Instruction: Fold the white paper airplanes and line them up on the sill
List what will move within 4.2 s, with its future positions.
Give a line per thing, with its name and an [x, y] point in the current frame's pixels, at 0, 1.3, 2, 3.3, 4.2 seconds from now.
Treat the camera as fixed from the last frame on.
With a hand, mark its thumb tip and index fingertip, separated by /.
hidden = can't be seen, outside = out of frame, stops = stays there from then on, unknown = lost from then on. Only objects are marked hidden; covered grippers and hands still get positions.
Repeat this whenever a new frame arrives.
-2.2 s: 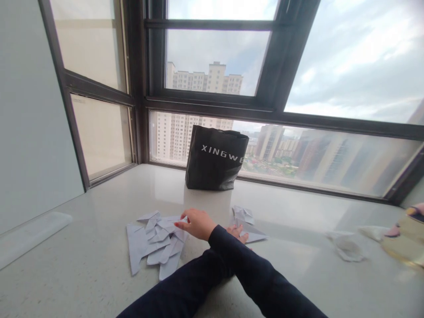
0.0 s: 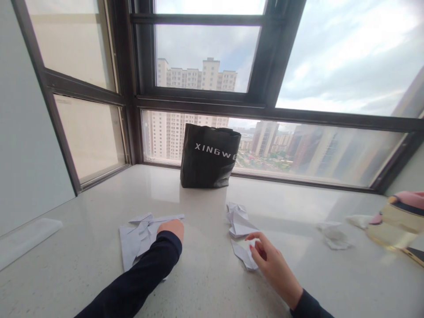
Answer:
long white paper airplane: [164, 248] [164, 248] [164, 248] [222, 242] [263, 285]
right hand: [250, 247]/[247, 243] [252, 263]/[242, 257] [247, 265]/[245, 261] [251, 262]/[241, 255] [266, 277]/[263, 274]

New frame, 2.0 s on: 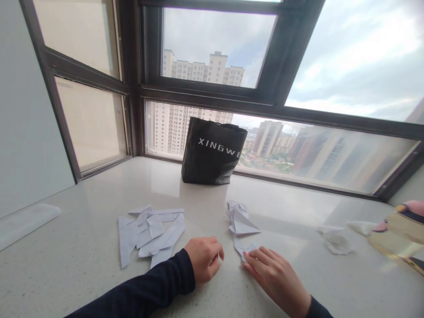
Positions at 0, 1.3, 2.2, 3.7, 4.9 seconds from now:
long white paper airplane: [166, 238] [223, 240] [262, 286] [263, 285] hidden
long white paper airplane: [169, 215] [169, 215] [169, 215] [201, 215] [263, 286]
left hand: [215, 261]/[222, 263] [222, 232]/[217, 211] [235, 298]/[255, 286] [241, 303]/[252, 294] [244, 304]/[257, 288]
right hand: [246, 264]/[244, 260] [253, 262]/[242, 255] [265, 277]/[262, 274] [213, 214]/[217, 217] [271, 287]/[279, 287]

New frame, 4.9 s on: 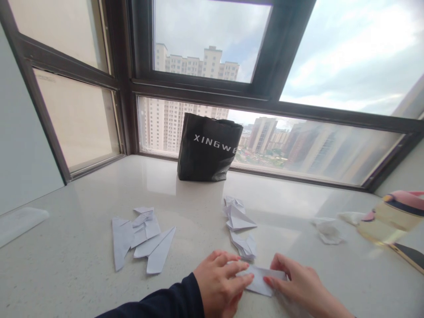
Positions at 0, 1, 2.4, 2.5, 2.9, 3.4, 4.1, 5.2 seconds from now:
long white paper airplane: [160, 253] [162, 247] [261, 279] stops
triangular folded white paper: [147, 228] [147, 228] [147, 228] [147, 228] [147, 228] [153, 212] [247, 195] [242, 220]
right hand: [267, 279]/[275, 279] [170, 249]/[173, 238] [251, 230]/[239, 226] [251, 228]/[239, 227] [208, 213]/[204, 217] [175, 215]/[173, 215] [260, 206]/[257, 207] [251, 210]/[240, 215]

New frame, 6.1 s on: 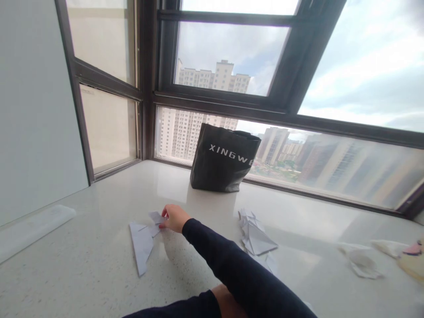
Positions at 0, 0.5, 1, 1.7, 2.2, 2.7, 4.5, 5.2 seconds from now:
small folded white paper: [158, 219] [259, 221] [264, 262] stops
long white paper airplane: [141, 245] [141, 245] [141, 245] [141, 245] [142, 245] [206, 219] [286, 308] [286, 308]
right hand: [160, 229]/[163, 219] [260, 231]/[266, 239] [271, 265]/[279, 279] [246, 248]/[247, 250] [136, 246]/[148, 220] [200, 215]/[200, 220] [207, 304]/[212, 307] [190, 300]/[192, 257]

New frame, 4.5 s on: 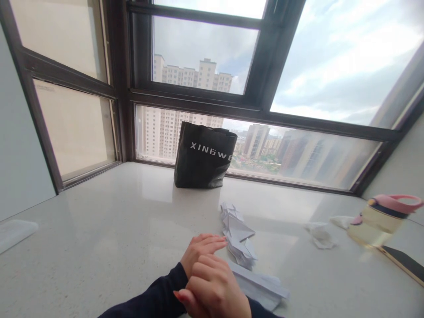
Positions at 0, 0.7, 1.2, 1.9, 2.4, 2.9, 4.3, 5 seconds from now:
left hand: [210, 249]/[224, 244] [205, 237]/[209, 235] [201, 247]/[210, 238] stops
right hand: [179, 296]/[189, 298] [170, 296]/[174, 254] [171, 295]/[173, 254] [172, 292]/[174, 254] [171, 290]/[173, 256] stops

